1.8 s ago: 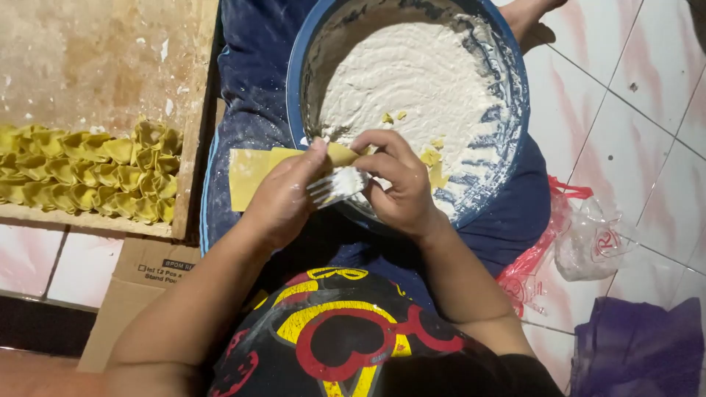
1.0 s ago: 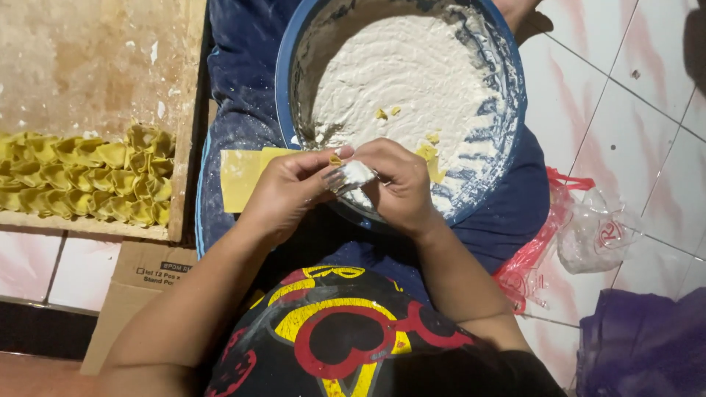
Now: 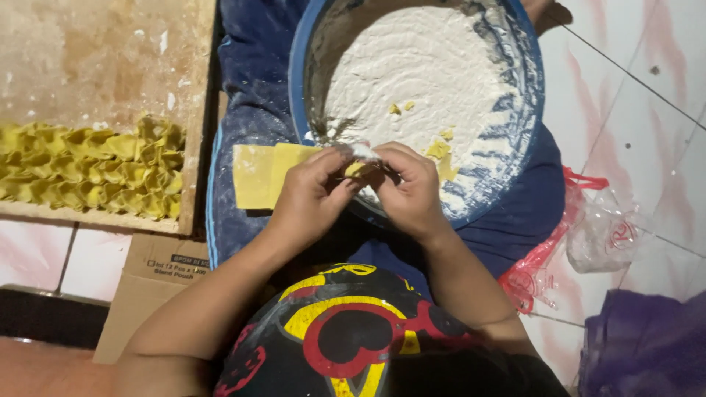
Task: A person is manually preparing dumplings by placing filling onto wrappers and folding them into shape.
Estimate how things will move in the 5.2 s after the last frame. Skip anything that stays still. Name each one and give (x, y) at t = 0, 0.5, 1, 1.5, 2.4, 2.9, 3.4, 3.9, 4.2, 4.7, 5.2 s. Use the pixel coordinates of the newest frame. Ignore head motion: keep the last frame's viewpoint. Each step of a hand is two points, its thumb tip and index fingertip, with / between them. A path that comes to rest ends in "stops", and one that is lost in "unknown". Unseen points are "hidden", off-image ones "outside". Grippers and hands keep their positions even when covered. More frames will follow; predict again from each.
metal fork: (370, 156) (407, 129) (401, 128) (395, 150) (377, 144) (355, 124) (352, 128) (342, 139) (346, 137) (344, 136) (358, 146)
yellow dumpling wrapper: (359, 169) (119, 100) (130, 117) stops
yellow dumpling wrapper: (289, 160) (289, 160) (289, 160) (289, 160) (310, 164) (308, 155) (284, 152) (302, 146) (247, 151) (213, 135) (290, 141)
yellow dumpling wrapper: hidden hidden hidden hidden hidden hidden (312, 158) (319, 153) (307, 162) (288, 151) (288, 151)
left hand: (360, 183)/(362, 156) (118, 102)/(111, 108) (131, 130)/(126, 137) (179, 129)/(169, 118) (295, 178)/(297, 181) (297, 164)/(299, 171) (268, 155)/(270, 156) (305, 161)/(308, 168) (210, 133)/(222, 141) (191, 139)/(204, 113) (246, 128)/(272, 113)
right hand: (360, 167)/(359, 167) (396, 149)/(386, 138) (391, 148)/(386, 144) (416, 166)/(407, 158) (390, 156)/(381, 152) (331, 156)/(351, 132) (334, 151)/(350, 131) (321, 170)/(338, 148) (338, 161)/(349, 144) (343, 155)/(344, 145) (372, 155)/(367, 149)

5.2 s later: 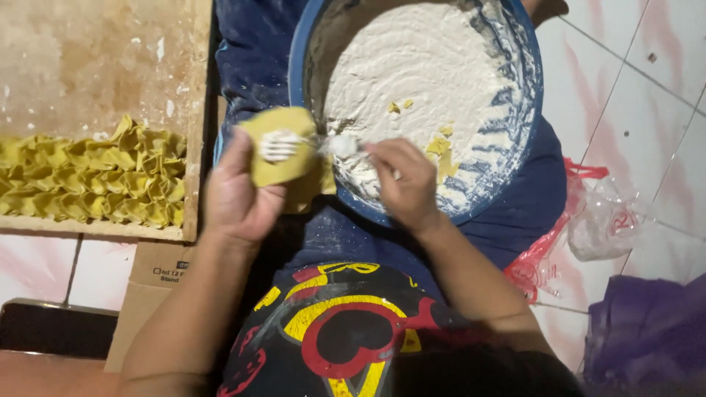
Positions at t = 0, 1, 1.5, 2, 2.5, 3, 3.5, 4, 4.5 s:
metal fork: (353, 146) (365, 154) (378, 177) (380, 173) (375, 159) (363, 168) (386, 172) (374, 176) (395, 146)
yellow dumpling wrapper: (280, 146) (307, 158) (320, 159) (333, 172) (339, 181) (338, 192) (334, 173) (348, 181) (350, 171)
left hand: (238, 132)/(265, 116) (264, 126)/(301, 131) (280, 127)/(323, 127) (310, 132)/(348, 141) (322, 149)/(349, 180) (330, 157)/(360, 188) (309, 140)/(337, 130) (349, 181)/(355, 160) (338, 173)/(344, 153)
right hand: (367, 153)/(362, 148) (383, 161)/(378, 152) (360, 185)/(367, 151) (367, 185)/(366, 153) (360, 168)/(364, 157) (350, 172)/(353, 161) (362, 168)/(361, 167) (346, 177)/(354, 176) (374, 168)/(371, 163)

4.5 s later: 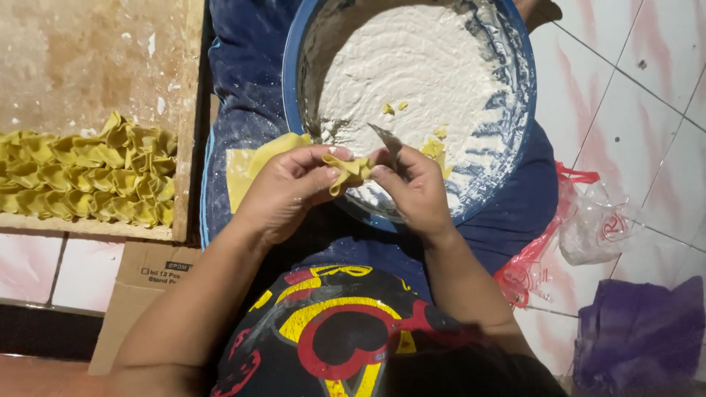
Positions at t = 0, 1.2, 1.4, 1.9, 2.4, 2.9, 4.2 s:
metal fork: (394, 148) (405, 132) (399, 136) (401, 138) (404, 133) (392, 144) (362, 160)
yellow dumpling wrapper: (349, 172) (144, 134) (95, 114) (127, 119) (117, 122) (103, 125) (103, 125)
yellow dumpling wrapper: (276, 150) (276, 150) (276, 150) (276, 150) (276, 150) (276, 150) (309, 157)
left hand: (337, 173)/(343, 154) (164, 120)/(151, 123) (90, 121)/(78, 124) (121, 116)/(130, 120) (112, 117)/(122, 124) (199, 135)/(197, 140) (284, 148)/(296, 142)
right hand: (372, 169)/(370, 164) (389, 158)/(384, 142) (386, 160)/(378, 147) (387, 158)/(381, 148) (391, 156)/(386, 149) (407, 162)/(402, 152) (377, 175)/(374, 162)

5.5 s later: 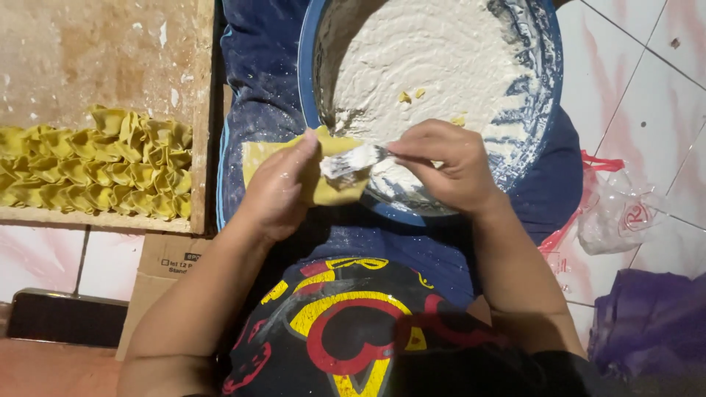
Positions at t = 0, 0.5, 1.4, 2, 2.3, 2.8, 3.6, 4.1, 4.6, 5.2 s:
metal fork: (377, 154) (389, 131) (386, 145) (373, 145) (360, 165) (361, 170) (363, 190) (377, 182) (405, 138) (378, 148)
yellow dumpling wrapper: (336, 171) (298, 142) (293, 134) (320, 137) (339, 147) (352, 147) (344, 171) (346, 167) (354, 170) (360, 159)
left hand: (301, 139)/(319, 154) (255, 122)/(286, 116) (247, 119)/(280, 108) (275, 118)/(305, 110) (304, 126)/(335, 122) (328, 133)/(355, 164) (330, 130)/(360, 135) (345, 168)/(355, 157) (348, 168)/(357, 149) (354, 174)/(356, 147)
right hand: (393, 157)/(390, 152) (405, 142)/(400, 137) (401, 161)/(393, 152) (379, 166)/(382, 141) (369, 161)/(361, 144) (375, 152)/(365, 152) (365, 169)/(358, 163) (359, 164)/(355, 165) (388, 157)/(379, 148) (362, 166)/(366, 155)

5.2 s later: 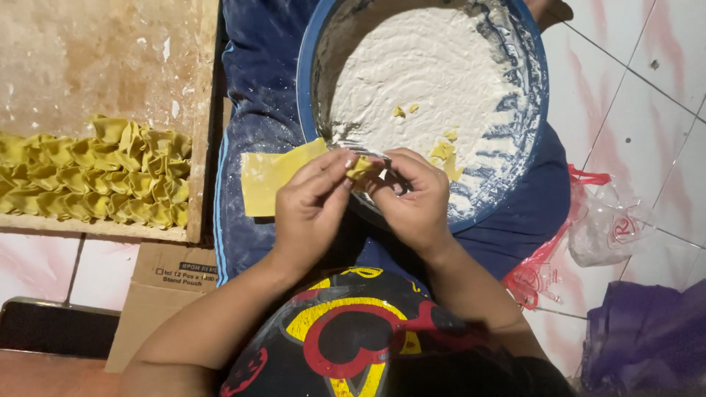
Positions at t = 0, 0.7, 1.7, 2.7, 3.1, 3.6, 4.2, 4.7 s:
metal fork: (377, 158) (406, 133) (406, 166) (379, 148) (384, 145) (372, 153) stops
yellow dumpling wrapper: (360, 168) (114, 110) hidden hidden hidden hidden hidden hidden
yellow dumpling wrapper: (300, 158) (300, 158) (315, 169) (298, 159) (320, 153) (337, 149) (324, 150) (338, 157)
left hand: (354, 181)/(357, 156) (118, 110)/(105, 110) (288, 199)/(288, 192) (268, 152)/(269, 159) (281, 153)/(297, 135) (347, 184)/(340, 167) (290, 157)/(279, 124) (316, 178)/(325, 169)
right hand: (362, 175)/(366, 164) (400, 159)/(393, 144) (416, 181)/(416, 180) (387, 159)/(382, 154) (371, 170)/(378, 159) (350, 175)/(359, 177) (347, 167)/(349, 175) (336, 174)/(339, 168)

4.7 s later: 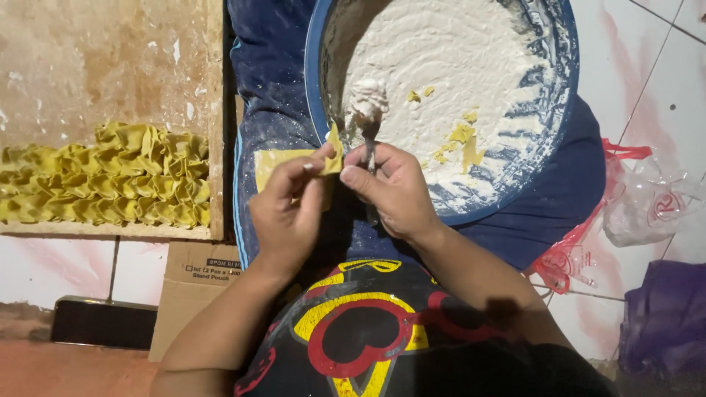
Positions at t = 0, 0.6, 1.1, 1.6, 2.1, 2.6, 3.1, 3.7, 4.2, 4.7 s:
metal fork: (370, 143) (346, 151) (363, 133) (365, 129) (365, 151) (381, 131) (374, 149) (366, 145) (381, 153) (373, 174)
yellow dumpling wrapper: (330, 157) (314, 170) (226, 164) (256, 142) (331, 142) (317, 128) (342, 143) (336, 129) (317, 125) (356, 149)
yellow dumpling wrapper: hidden (327, 160) (314, 162) (258, 163) stops
left hand: (318, 175)/(325, 166) (313, 185)/(307, 184) (160, 168)/(183, 143) (222, 141)/(233, 113) (289, 127)/(318, 115) (263, 106)/(308, 90) (303, 115)/(337, 122) (285, 110)/(327, 101) (249, 103)/(301, 90) (331, 129)/(350, 170)
right hand: (338, 168)/(342, 162) (322, 180)/(321, 175) (356, 157)/(355, 153) (373, 142)/(358, 139) (374, 157)/(372, 142) (398, 145)/(387, 129) (387, 152)/(381, 141) (380, 155)/(372, 139) (370, 162)/(376, 134) (364, 160)/(362, 158)

